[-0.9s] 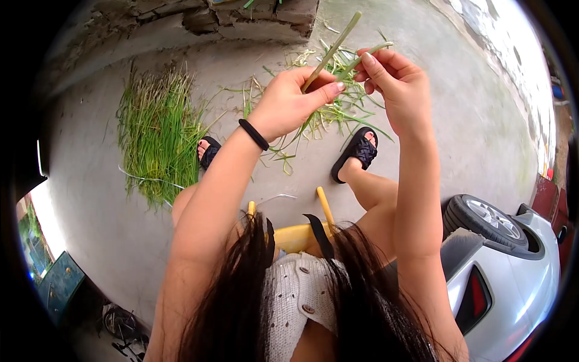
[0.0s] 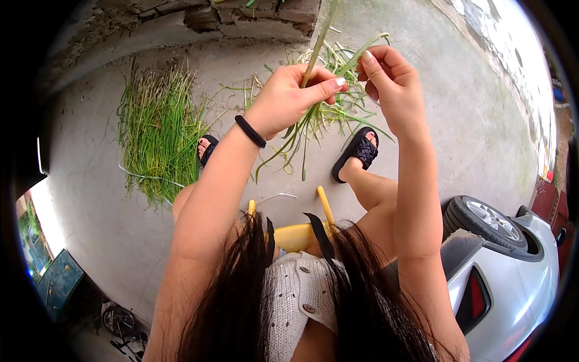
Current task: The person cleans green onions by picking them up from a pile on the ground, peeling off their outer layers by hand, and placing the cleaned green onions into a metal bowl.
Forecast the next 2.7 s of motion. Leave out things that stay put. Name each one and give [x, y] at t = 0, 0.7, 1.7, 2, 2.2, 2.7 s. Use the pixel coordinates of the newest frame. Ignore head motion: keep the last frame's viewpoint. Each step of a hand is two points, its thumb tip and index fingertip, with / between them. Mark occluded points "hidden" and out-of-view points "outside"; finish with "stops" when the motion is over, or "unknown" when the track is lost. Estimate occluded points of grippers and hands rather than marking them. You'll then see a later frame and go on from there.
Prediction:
small bunch of green onions: [314, 89] [323, 91] [311, 107] [291, 103] [290, 98] [305, 104]
left hand: [340, 83]/[345, 88] [345, 91]/[350, 98] [329, 82]/[339, 89] [304, 77]/[314, 82] [304, 73]/[314, 77] [319, 76]/[329, 81]
right hand: [367, 54]/[361, 60] [391, 52]/[386, 50] [399, 76]/[400, 54] [442, 162]/[457, 145] [409, 191]/[407, 192] [434, 204]/[419, 198]

